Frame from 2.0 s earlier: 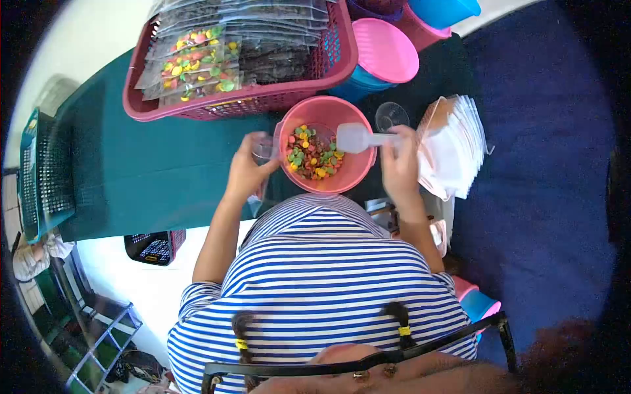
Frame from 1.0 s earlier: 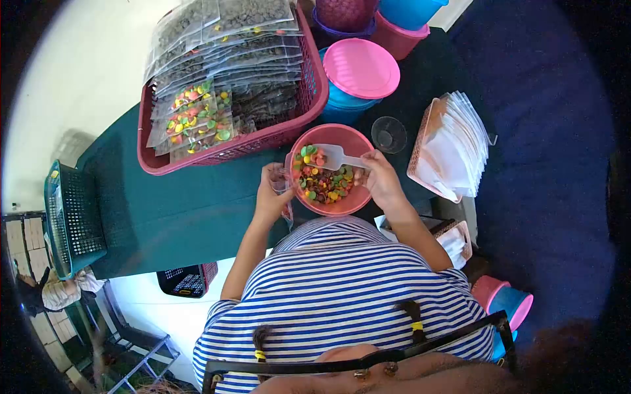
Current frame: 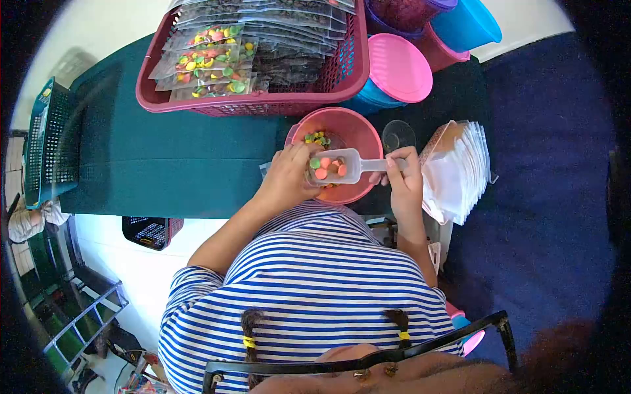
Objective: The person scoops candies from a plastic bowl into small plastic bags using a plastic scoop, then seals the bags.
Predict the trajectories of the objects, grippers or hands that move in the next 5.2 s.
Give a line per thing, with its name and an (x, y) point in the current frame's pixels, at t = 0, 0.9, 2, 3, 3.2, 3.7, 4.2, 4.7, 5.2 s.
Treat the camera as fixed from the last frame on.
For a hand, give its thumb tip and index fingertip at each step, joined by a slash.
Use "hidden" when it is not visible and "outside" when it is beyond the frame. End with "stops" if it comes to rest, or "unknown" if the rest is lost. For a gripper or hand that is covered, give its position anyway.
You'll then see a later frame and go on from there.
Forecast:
translucent plastic scoop: (353, 165) (331, 161) (352, 161) (355, 170) (347, 176) (379, 168) (351, 164) (324, 171) (328, 169)
small clear zip bag for candies: (308, 172) (273, 174) (281, 168) (307, 172) (310, 176) (273, 171) (291, 156) (284, 183) (294, 182)
left hand: (315, 185)/(319, 149) (291, 169)/(276, 145) (300, 170)/(288, 138) (314, 189)/(321, 151) (320, 192)/(323, 152) (296, 195)/(291, 140) (307, 158)/(301, 129) (308, 168)/(296, 146) (316, 183)/(302, 148)
right hand: (388, 159)/(388, 157) (337, 164)/(335, 154) (382, 164)/(378, 161) (388, 161)/(386, 162) (374, 176)/(381, 170) (400, 178)/(405, 173) (357, 166)/(355, 153) (333, 167)/(329, 159) (331, 165)/(330, 163)

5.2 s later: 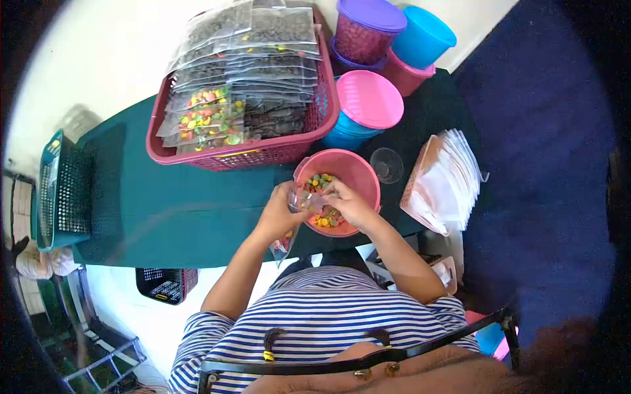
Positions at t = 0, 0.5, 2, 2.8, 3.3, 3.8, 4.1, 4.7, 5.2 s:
translucent plastic scoop: (321, 201) hidden (342, 177) (352, 162) (341, 172) (413, 144) (407, 182) (394, 174) (394, 176)
small clear zip bag for candies: (293, 217) (294, 221) (291, 199) (316, 189) (301, 208) (298, 188) (288, 211) (290, 231) (313, 253)
left hand: (312, 214)/(296, 186) (310, 205)/(296, 191) (309, 206)/(286, 183) (332, 196)/(318, 164) (319, 209)/(323, 172) (303, 172)/(307, 148) (297, 215)/(297, 196) (301, 223)/(279, 202) (327, 244)/(302, 228)
right hand: (324, 197)/(322, 196) (320, 210)/(315, 202) (362, 157)/(362, 159) (377, 137)/(379, 136) (371, 171)/(376, 159) (448, 150)/(448, 146) (418, 185)/(421, 183) (404, 166)/(407, 159) (395, 134)/(396, 127)

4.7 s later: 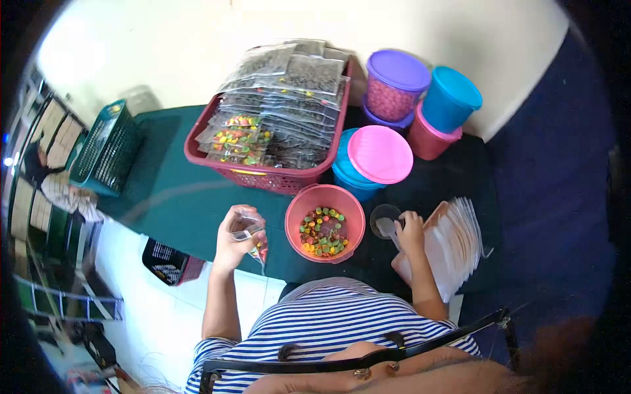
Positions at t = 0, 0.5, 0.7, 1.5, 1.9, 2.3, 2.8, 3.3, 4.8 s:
small clear zip bag for candies: (252, 236) (268, 263) (264, 269) (262, 233) (250, 222) (266, 220) (287, 244) (309, 247) (327, 240)
round pink lid: (380, 155) (381, 158) (382, 185) (324, 221) (318, 226) (322, 224) stops
left hand: (263, 234)/(252, 213) (281, 260)/(266, 241) (279, 264)/(264, 246) (275, 233)/(268, 208) (263, 222)/(261, 193) (278, 225)/(268, 194) (291, 243)/(297, 211) (292, 234)/(293, 223) (320, 225)/(319, 223)
right hand: (397, 223)/(402, 217) (391, 190)/(393, 184) (389, 220)/(391, 213) (334, 258)/(330, 251) (316, 268)/(315, 262) (314, 263)/(313, 256) (303, 234)/(305, 230) (319, 234)/(319, 228) (329, 224)/(330, 219)

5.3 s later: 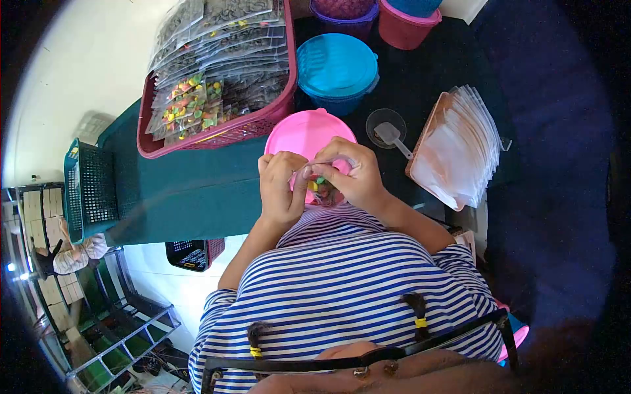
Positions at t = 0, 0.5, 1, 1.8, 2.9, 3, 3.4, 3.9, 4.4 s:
small clear zip bag for candies: (319, 184) (310, 188) (293, 177) (316, 145) (338, 186) (365, 172) (340, 165) (337, 201) (307, 184)
left hand: (310, 169)/(307, 168) (296, 177)/(290, 175) (254, 151)/(254, 154) (304, 154)/(305, 133) (311, 186)/(308, 184) (291, 167)/(294, 169) (339, 190)/(334, 167) (319, 187)/(319, 178) (282, 165)/(275, 154)
right hand: (314, 170)/(314, 164) (319, 173)/(324, 166) (321, 186)/(318, 144) (325, 171)/(326, 130) (353, 179)/(362, 175) (382, 152)/(385, 150) (332, 186)/(342, 172) (348, 172)/(356, 170) (318, 193)/(311, 172)

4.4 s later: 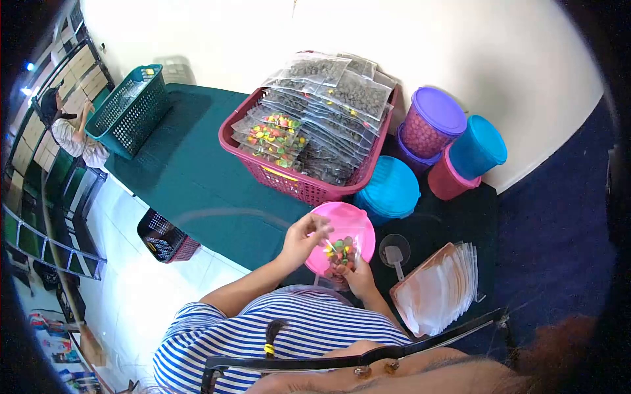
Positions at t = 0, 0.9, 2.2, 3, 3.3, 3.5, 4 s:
small clear zip bag for candies: (340, 253) (281, 130) (277, 142) (280, 129) (278, 129) (278, 121) (278, 121)
left hand: (330, 232)/(328, 221) (248, 114)/(245, 108) (266, 120)/(270, 109) (268, 113)/(273, 108) (278, 119)/(284, 117) (296, 179)/(303, 181) (359, 262)/(365, 260)
right hand: (336, 265)/(338, 249) (285, 121)/(300, 120) (269, 121)/(277, 114) (311, 276)/(313, 276) (346, 278)/(347, 278) (376, 290)/(380, 289) (405, 304)/(414, 299)

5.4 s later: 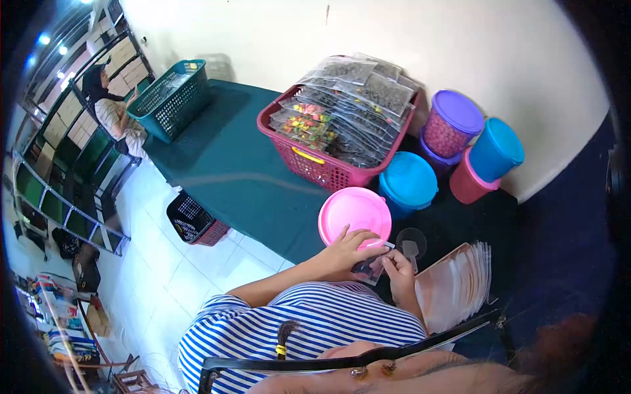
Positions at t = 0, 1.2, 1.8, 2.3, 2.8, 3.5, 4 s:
small empty clear zip bag: (372, 264) (376, 273) (372, 271) (363, 272) (324, 256) (278, 208) (295, 209)
left hand: (364, 274)/(387, 246) (378, 269)/(374, 262) (372, 268)/(374, 269) (365, 270)/(363, 274) (329, 252)/(325, 253) (276, 213)/(279, 220) (293, 220)/(292, 223)
right hand: (384, 258)/(377, 257) (391, 264)/(375, 261) (376, 269)/(378, 270) (358, 275)/(368, 272) (322, 258)/(332, 254) (272, 221)/(282, 220) (286, 224)/(294, 223)

